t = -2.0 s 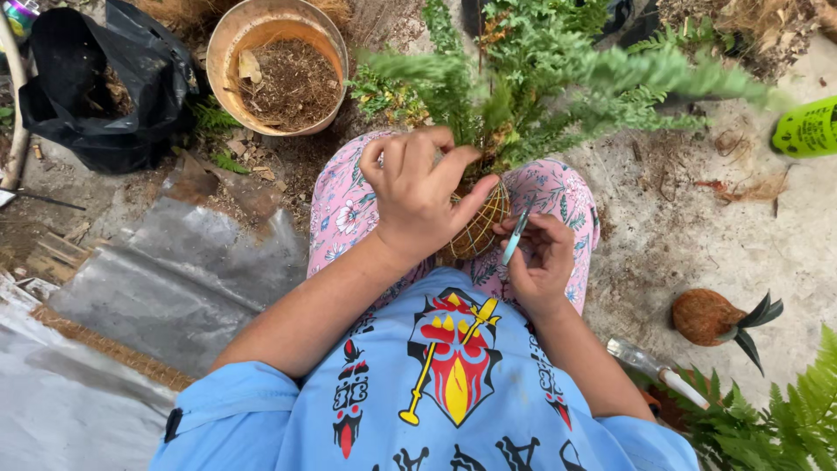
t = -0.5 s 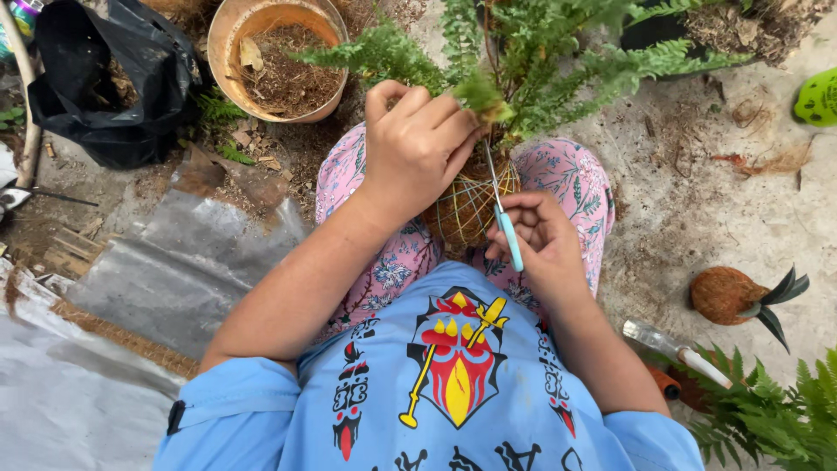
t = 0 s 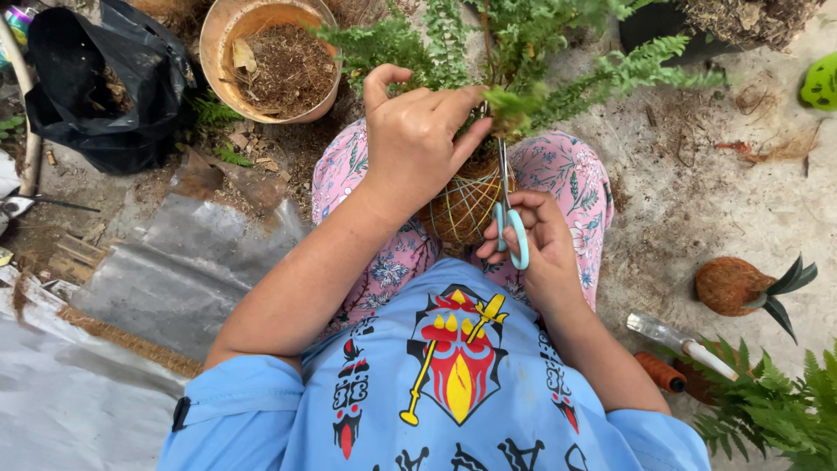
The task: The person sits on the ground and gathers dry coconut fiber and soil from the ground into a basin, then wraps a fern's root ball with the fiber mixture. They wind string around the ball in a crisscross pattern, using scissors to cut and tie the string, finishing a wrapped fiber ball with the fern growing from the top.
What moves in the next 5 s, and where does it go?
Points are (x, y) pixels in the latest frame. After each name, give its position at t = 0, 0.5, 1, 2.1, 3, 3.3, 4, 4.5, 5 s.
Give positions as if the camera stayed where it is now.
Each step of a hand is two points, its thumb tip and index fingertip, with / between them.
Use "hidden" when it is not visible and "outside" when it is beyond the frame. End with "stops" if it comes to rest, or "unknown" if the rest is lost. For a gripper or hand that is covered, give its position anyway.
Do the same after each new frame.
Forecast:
scissors with light blue handles: (507, 209) (498, 216) (491, 225) (490, 223) (495, 193) (505, 205) (510, 210) (512, 212) (517, 201)
withered yellow fern frond: hidden (502, 50) (348, 82) (309, 204) (297, 77) hidden hidden hidden hidden
left hand: (486, 117)/(476, 99) (481, 132)/(477, 116) (465, 148)/(464, 137) (462, 171)/(456, 158) (457, 160)/(452, 160) (370, 113)/(369, 110) (355, 107)/(344, 87) (448, 185)/(437, 137) (435, 98)/(433, 101)
right hand: (506, 226)/(509, 201) (494, 237)/(501, 206) (490, 248)/(499, 215) (504, 239)/(490, 226) (473, 230)/(515, 183) (472, 230)/(514, 183) (477, 236)/(517, 188) (481, 233)/(522, 185) (486, 224)/(527, 176)

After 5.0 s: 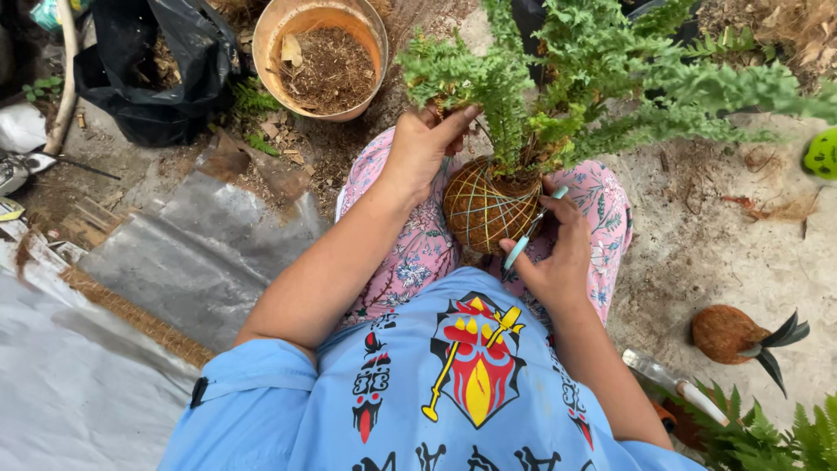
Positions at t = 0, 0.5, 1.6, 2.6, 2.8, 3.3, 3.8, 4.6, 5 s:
fern in string-wrapped fiber ball: (492, 205) (494, 206) (492, 207) (489, 208) (489, 207) (492, 213) (491, 212) (481, 210) (475, 235)
scissors with light blue handles: (536, 222) (536, 221) (536, 225) (531, 226) (529, 228) (524, 225) (522, 225) (520, 228) (552, 257)
left hand: (471, 112)/(468, 115) (432, 117)/(422, 119) (414, 99)/(416, 100) (438, 127)/(426, 133) (458, 157)/(441, 145) (534, 150)/(508, 122) (508, 153)/(489, 148) (439, 164)/(436, 158) (466, 262)/(442, 187)
right hand: (503, 240)/(550, 200) (504, 240)/(550, 200) (503, 242)/(548, 201) (499, 244)/(543, 202) (498, 244)/(542, 203) (493, 244)/(536, 201) (491, 244)/(533, 203) (491, 250)/(534, 208) (511, 275)/(549, 237)

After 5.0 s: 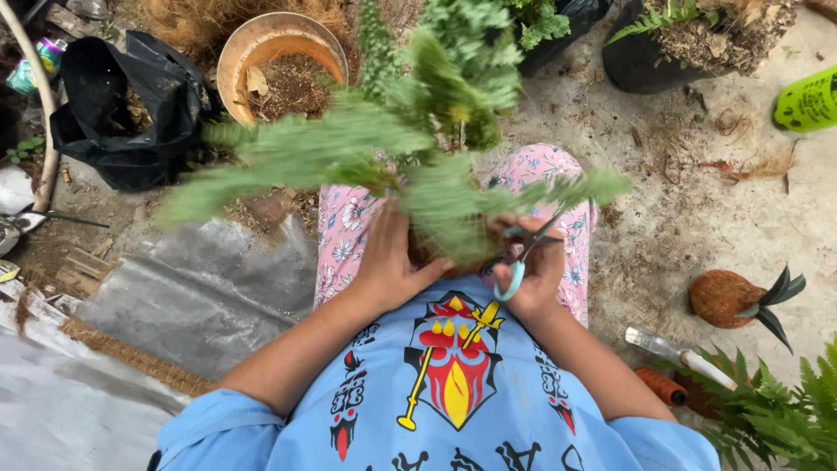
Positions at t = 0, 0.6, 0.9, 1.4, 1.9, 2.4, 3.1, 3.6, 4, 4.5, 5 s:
fern in string-wrapped fiber ball: (451, 235) (434, 251) (435, 252) (450, 217) (464, 223) (460, 227) (466, 234) (471, 231) (474, 231) (470, 232) (466, 230)
scissors with light blue handles: (530, 246) (527, 251) (488, 250) (492, 248) (472, 263) (464, 268) (563, 231) (544, 177) (546, 155) (536, 172) (535, 176)
left hand: (447, 263)/(412, 193) (429, 254)/(431, 211) (436, 242)/(440, 192) (448, 181)/(447, 157) (459, 220)/(443, 170) (472, 218)/(454, 172) (472, 217)/(469, 182) (475, 214)/(468, 176) (477, 216)/(458, 173) (493, 199)/(481, 139) (471, 153)/(468, 145)
right hand: (493, 270)/(524, 227) (495, 274)/(511, 219) (469, 252)/(486, 208) (464, 263)/(505, 214) (452, 284)/(482, 240) (448, 293)/(473, 247) (522, 234)/(559, 207) (494, 167)/(556, 144) (502, 150)/(552, 126) (492, 165)/(542, 141) (495, 165)/(535, 141)

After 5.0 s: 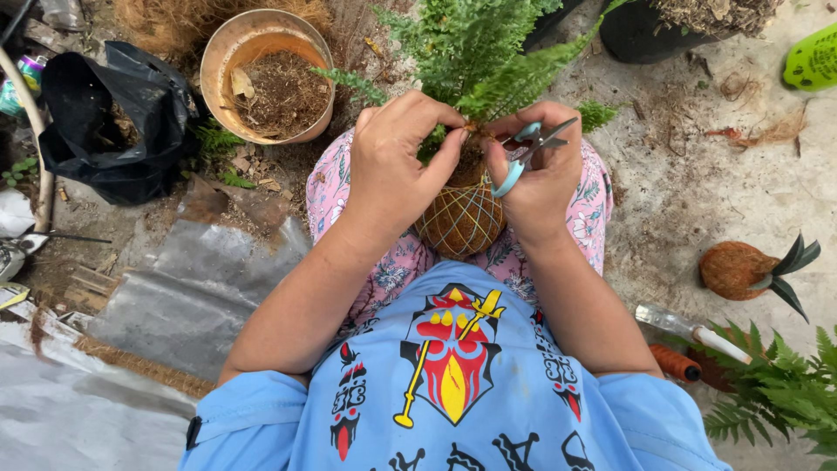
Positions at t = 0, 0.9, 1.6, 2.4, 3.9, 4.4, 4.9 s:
scissors with light blue handles: (528, 153) (535, 152) (556, 124) (548, 127) (502, 152) (512, 164) (517, 198)
left hand: (459, 134)/(455, 126) (451, 137)/(445, 132) (471, 166)/(468, 163) (412, 174)/(404, 123) (444, 162)/(443, 121) (428, 156)/(425, 140) (450, 185)/(422, 147)
right hand: (487, 145)/(526, 116) (501, 147)/(537, 115) (505, 125)/(553, 101) (503, 124)/(554, 107) (466, 146)/(497, 114) (483, 151)/(513, 122) (487, 195)/(518, 163)

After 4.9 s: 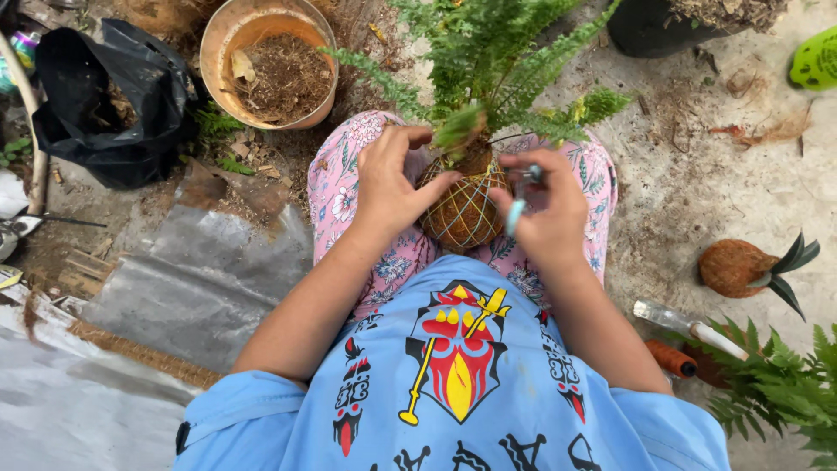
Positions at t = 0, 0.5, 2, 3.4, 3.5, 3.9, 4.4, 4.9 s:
fern in string-wrapped fiber ball: (463, 205) (467, 201) (466, 193) (442, 42) (443, 46) (455, 59) (458, 53) (461, 46)
scissors with light blue handles: (522, 194) (538, 178) (519, 231) (605, 93) (598, 106) (552, 179) (538, 191) (557, 183)
left hand: (454, 179)/(426, 140) (402, 148)/(404, 144) (487, 156)/(473, 143) (348, 16)/(438, 4) (355, 17)/(438, 4) (379, 22)/(447, 17) (380, 18)/(446, 15) (376, 8)/outside
right hand: (492, 189)/(524, 157) (529, 161)/(547, 147) (494, 237)/(524, 200) (570, 128)/(579, 55) (571, 156)/(573, 73) (552, 227)/(516, 161) (548, 239)/(506, 192) (556, 224)/(519, 171)

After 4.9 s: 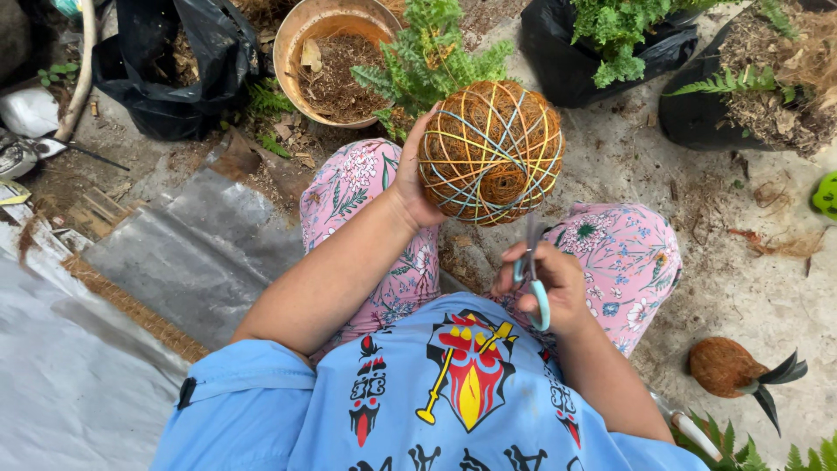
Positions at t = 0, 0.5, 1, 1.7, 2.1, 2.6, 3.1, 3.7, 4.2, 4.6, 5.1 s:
fern in string-wrapped fiber ball: (490, 153) (508, 193) (515, 181) (500, 221) (506, 224) (503, 226) (507, 228) (503, 223) stops
scissors with light blue handles: (534, 272) (573, 201) (580, 203) (588, 271) (552, 272) (556, 282) (547, 271) (535, 263) stops
left hand: (436, 105)/(491, 115) (503, 167)/(491, 132) (509, 196)/(497, 120) (462, 239)/(480, 162) (501, 243)/(504, 160) (512, 254)/(506, 165) (517, 256)/(502, 164) (512, 226)/(494, 168) (504, 206)/(497, 189) (511, 203)/(498, 193) (505, 194)/(496, 186)
right hand: (523, 303)/(509, 253) (579, 207)/(538, 184) (572, 208)/(573, 171) (578, 300)/(594, 267) (559, 296)/(554, 272) (567, 296)/(557, 288) (548, 290)/(548, 270) (535, 279)/(542, 261) (531, 283)/(535, 265) stops

